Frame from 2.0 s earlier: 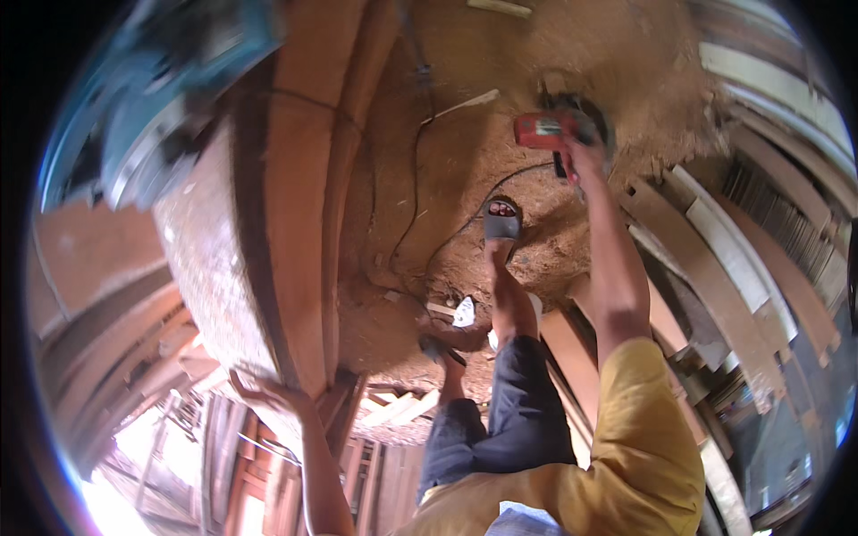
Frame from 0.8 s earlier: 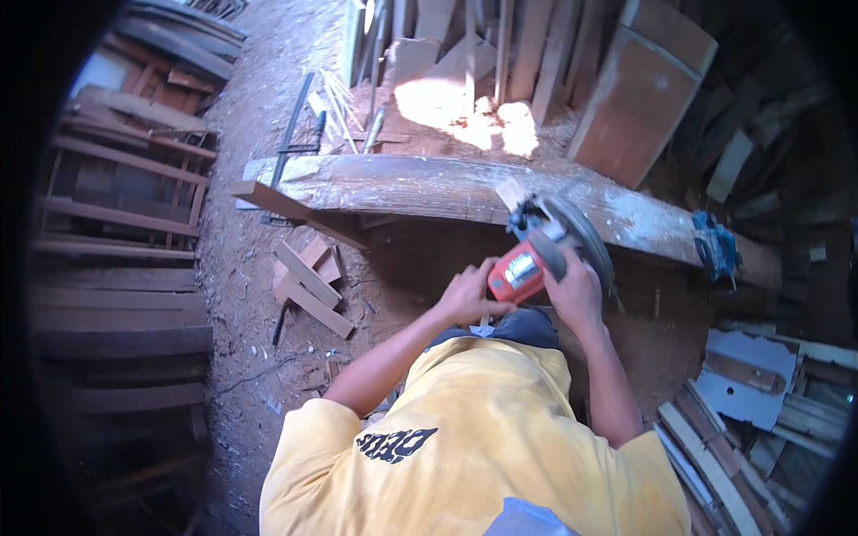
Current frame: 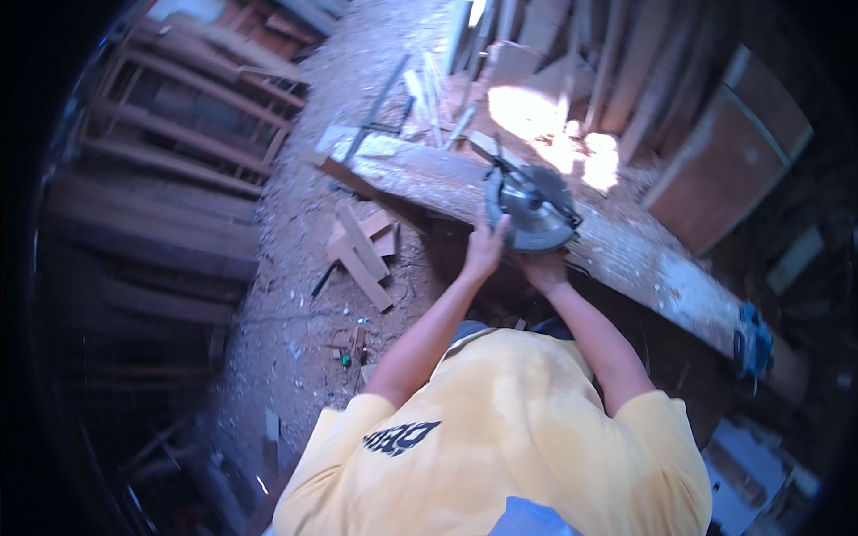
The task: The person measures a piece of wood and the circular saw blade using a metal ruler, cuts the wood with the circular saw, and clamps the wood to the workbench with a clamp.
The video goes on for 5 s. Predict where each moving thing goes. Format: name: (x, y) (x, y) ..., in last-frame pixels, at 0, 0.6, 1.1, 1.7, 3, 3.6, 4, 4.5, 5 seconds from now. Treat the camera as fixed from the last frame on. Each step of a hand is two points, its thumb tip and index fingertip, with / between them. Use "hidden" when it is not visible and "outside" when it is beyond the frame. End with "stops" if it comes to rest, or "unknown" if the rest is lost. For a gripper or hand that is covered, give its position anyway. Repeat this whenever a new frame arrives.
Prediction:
red and grey circular saw: (531, 206) (526, 198) (541, 192) (545, 193) (542, 194) (538, 187) (534, 191) (511, 200) (511, 200)
left hand: (508, 218)/(483, 202) (502, 206)/(487, 180) (530, 223)/(549, 206) (516, 229)/(542, 216) (542, 205)/(515, 187) (528, 184)/(508, 172) (495, 185)/(502, 186) (444, 268)/(451, 259) (436, 401)/(445, 405)
right hand: (517, 246)/(511, 223) (521, 257)/(524, 236) (564, 218)/(574, 214) (582, 214)/(597, 198) (608, 191)/(591, 197) (587, 182)/(574, 187) (595, 183)/(578, 190) (617, 138)/(624, 146) (318, 123)/(321, 98)

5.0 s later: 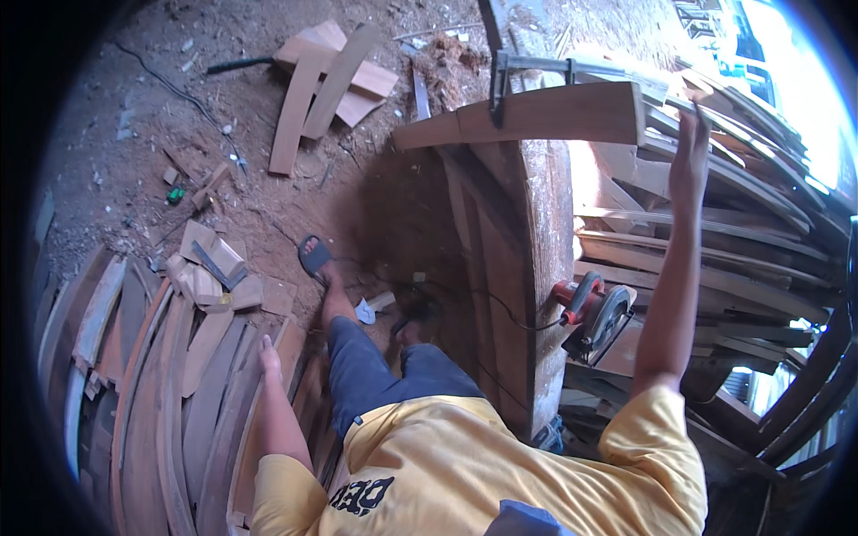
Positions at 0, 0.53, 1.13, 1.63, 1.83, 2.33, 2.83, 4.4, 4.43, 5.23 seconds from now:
metal try square ruler: (214, 268) (214, 268) (237, 274) (344, 216) (473, 163) (648, 129) (672, 100) (737, 212) (734, 229) (609, 411)
left hand: (264, 332)/(264, 336) (263, 272)/(261, 275) (233, 259)/(224, 272) (311, 204)/(319, 204) (407, 147)/(397, 120) (586, 90)/(569, 68) (611, 106)/(606, 97) (557, 81)/(556, 83) (538, 75)/(539, 77) (587, 336)/(606, 322)
right hand: (677, 119)/(689, 106) (637, 68)/(638, 67) (685, 56)/(666, 59) (670, 86)/(649, 76) (585, 114)/(601, 85) (706, 174)/(697, 152) (731, 130)/(711, 104) (741, 270)/(741, 261) (732, 290)/(731, 282) (564, 413)/(550, 412)

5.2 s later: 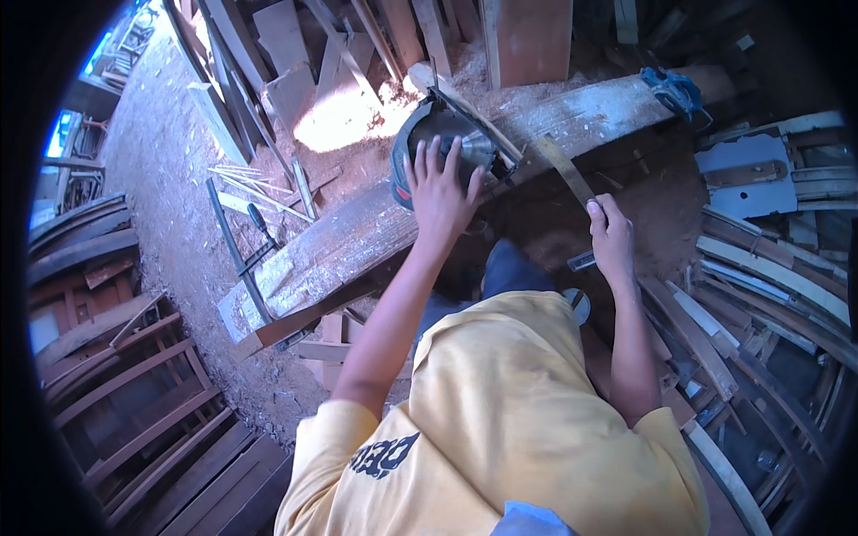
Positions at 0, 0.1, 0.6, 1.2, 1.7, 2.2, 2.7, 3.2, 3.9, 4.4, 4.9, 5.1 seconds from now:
metal try square ruler: (576, 185) (589, 184) (552, 131) (504, 105) (490, 102) (487, 104) (484, 102) (489, 107) stops
left hand: (479, 171)/(456, 138) (480, 163)/(458, 127) (468, 173)/(434, 140) (468, 172)/(423, 150) (470, 173)/(423, 150) (471, 166)/(442, 135) (512, 193)/(495, 162) (514, 195)/(490, 159) (501, 187)/(490, 161) (499, 183)/(488, 162) (479, 181)/(482, 165) (472, 182)/(471, 162)
right hand: (593, 199)/(594, 208) (604, 204)/(603, 213) (582, 134)/(574, 128) (532, 93)/(522, 89) (516, 98)/(514, 90) (512, 97)/(509, 88) (517, 88)/(510, 82) (515, 98)/(511, 89) (517, 108)/(515, 96) (516, 104)/(511, 91) (520, 102)/(515, 89) (514, 106)/(509, 94)

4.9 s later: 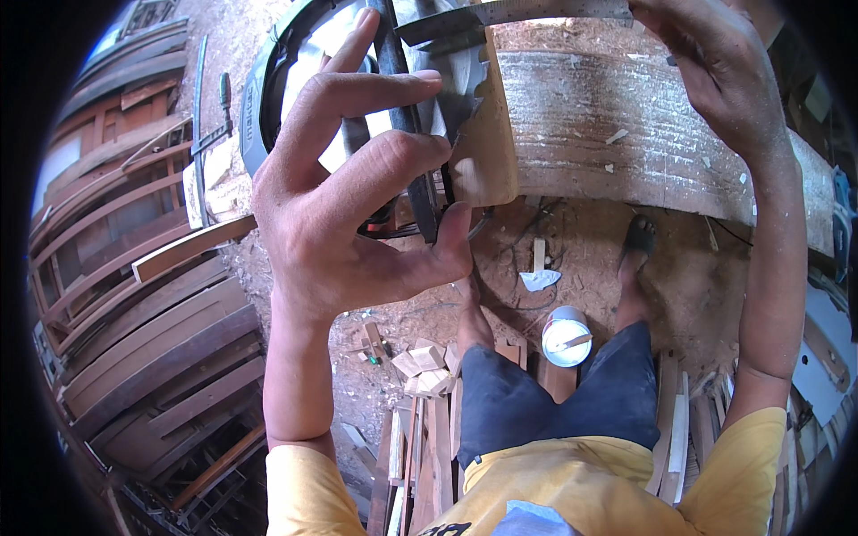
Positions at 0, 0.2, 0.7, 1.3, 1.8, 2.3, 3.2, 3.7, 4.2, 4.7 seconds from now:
red and grey circular saw: (367, 94) (361, 104) (357, 106) (359, 104) (374, 85) (363, 90) (350, 102) (378, 60) (247, 155) (369, 103)
metal try square ruler: (536, 9) (520, 18) (513, 19) (513, 16) (523, 20) (526, 20) (524, 23) (602, 64) (669, 114) (669, 114)
left hand: (404, 188)/(417, 154) (391, 181)/(403, 134) (399, 206)/(428, 157) (395, 200)/(423, 152) (423, 207)/(414, 139) (418, 196)/(427, 118) (414, 200)/(418, 130) (332, 142)/(322, 88) (246, 205)/(224, 180) (318, 163)/(274, 147)
right hand: (632, 34)/(631, 0) (611, 35)/(610, 1) (609, 34)/(607, 1) (604, 39)/(605, 4) (624, 26)/(609, 6) (624, 37)/(623, 12) (644, 28)/(609, 4) (646, 85)/(634, 81) unknown

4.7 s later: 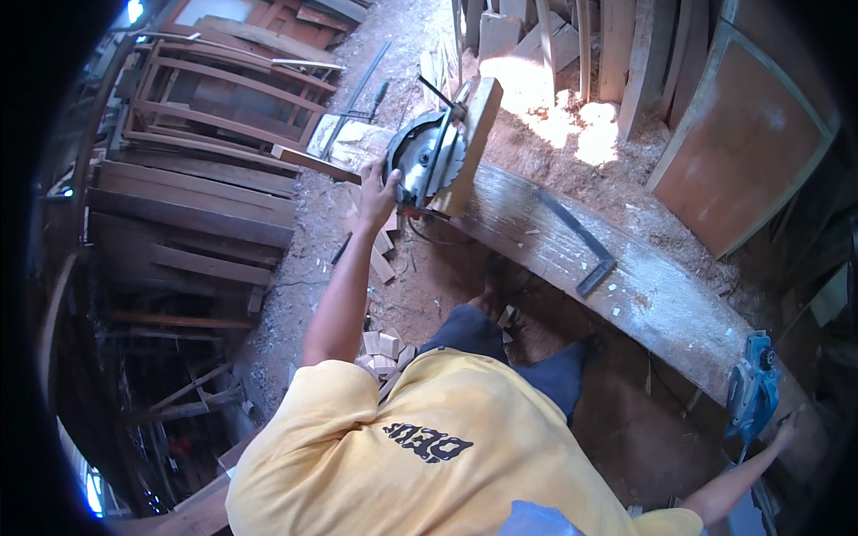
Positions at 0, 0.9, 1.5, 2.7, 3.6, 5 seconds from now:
yellow and black screwdriver: (794, 415) (411, 246) (406, 201) (408, 201) (423, 204) (420, 204)
left hand: (397, 171)/(383, 151) (392, 176)/(388, 166) (408, 220)/(422, 228) (416, 216)/(414, 219) (420, 220)/(410, 218) (428, 217)/(429, 228)
right hand: (792, 409)/(787, 414) (422, 271)/(433, 251) (423, 207)/(437, 210) (431, 195)/(447, 206) (445, 195)/(454, 206) (445, 193)/(450, 205)

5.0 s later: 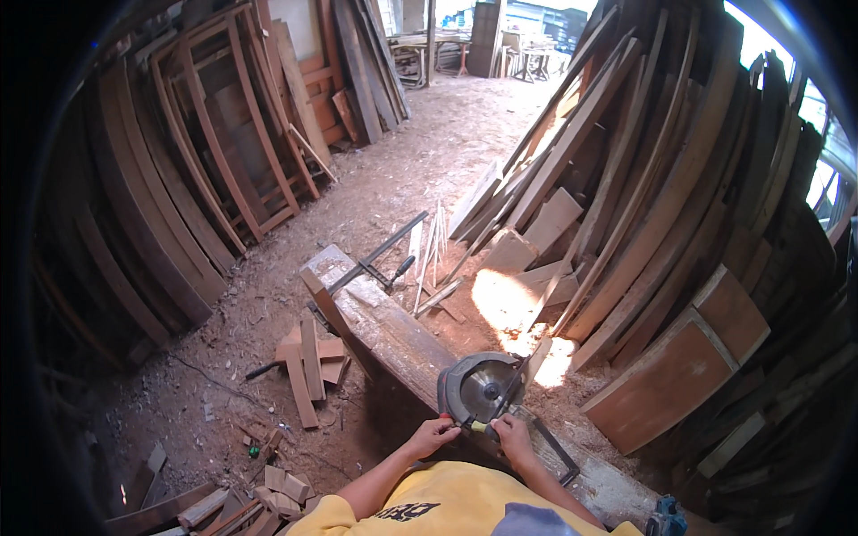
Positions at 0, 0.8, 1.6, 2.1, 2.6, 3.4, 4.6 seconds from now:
metal try square ruler: (556, 448) (556, 448) (556, 448) (556, 448) (552, 443) (559, 441) (542, 407)
yellow and black screwdriver: (483, 427) (484, 426) (474, 425) (609, 500) stops
left hand: (458, 428)/(452, 435) (459, 433)/(446, 431) (459, 414)/(460, 396) (457, 410)/(463, 390) (472, 398)/(480, 376) (481, 401)/(489, 378) (481, 399)/(485, 375)
right hand: (493, 420)/(492, 429) (493, 418)/(492, 428) (480, 421)/(486, 419) (603, 504)/(609, 505) (553, 466)/(565, 453) (569, 462)/(570, 455) (576, 421)/(570, 410)

